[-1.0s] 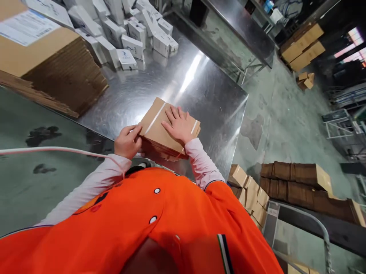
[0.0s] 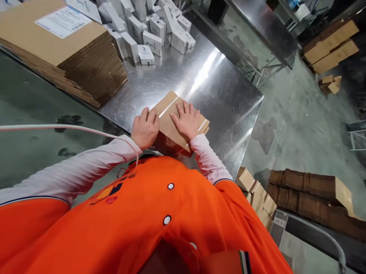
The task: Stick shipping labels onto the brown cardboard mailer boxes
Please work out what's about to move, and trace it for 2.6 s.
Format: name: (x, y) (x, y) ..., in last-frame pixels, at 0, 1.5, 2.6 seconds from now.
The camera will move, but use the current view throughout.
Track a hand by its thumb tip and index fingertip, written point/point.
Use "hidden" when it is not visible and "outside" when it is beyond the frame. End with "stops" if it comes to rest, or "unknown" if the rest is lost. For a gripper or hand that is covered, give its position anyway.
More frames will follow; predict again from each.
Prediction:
white plastic strap: (201, 126) (195, 139) (194, 143)
right hand: (171, 113)/(177, 103) (205, 133)/(204, 128) (177, 164)/(177, 168)

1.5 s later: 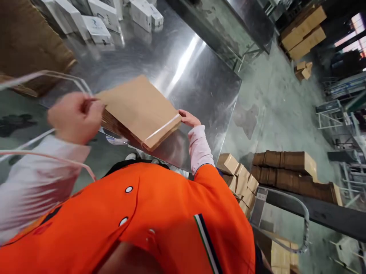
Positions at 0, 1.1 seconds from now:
right hand: (177, 120)/(176, 116) (146, 156)/(147, 160)

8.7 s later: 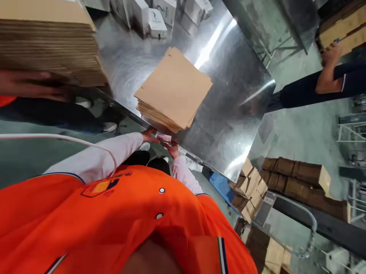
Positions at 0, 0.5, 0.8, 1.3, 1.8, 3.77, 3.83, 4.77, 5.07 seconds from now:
strip of white shipping labels: (164, 138) (159, 150) (156, 150) (167, 116) (173, 102) hidden (158, 115) (173, 108) (163, 124)
white shipping label: hidden hidden hidden (182, 97) (186, 86) (225, 125) stops
left hand: (165, 128)/(162, 133) (165, 144)/(159, 144) (156, 149)/(156, 146) (160, 141)/(162, 137) (172, 115)/(171, 115) unknown
right hand: (165, 141)/(165, 143) (164, 145)/(164, 148) (161, 141)/(163, 138) (185, 81)/(188, 85) (190, 67)/(195, 71) unknown

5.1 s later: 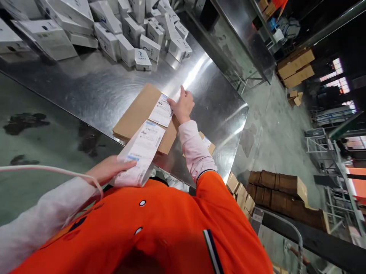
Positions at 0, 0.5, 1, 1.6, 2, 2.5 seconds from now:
strip of white shipping labels: (140, 152) (136, 124) (152, 120) (157, 148) (148, 135) (111, 106)
flat brown cardboard mailer: (140, 116) (162, 125) (208, 144) (198, 146) stops
white shipping label: (162, 111) (162, 111) (216, 137) (199, 140) stops
white shipping label: hidden (143, 88) (161, 95) (158, 143) (160, 112) (162, 111)
left hand: (141, 164)/(138, 163) (143, 103)/(144, 105) (154, 129)/(151, 119) (161, 140)/(149, 145) (153, 146)/(150, 142) (115, 129)/(109, 135)
right hand: (162, 97)/(170, 92) (169, 133)/(175, 127) (217, 150)/(215, 147) (162, 136)/(162, 135) (167, 99)/(169, 101) (138, 135)/(141, 119)

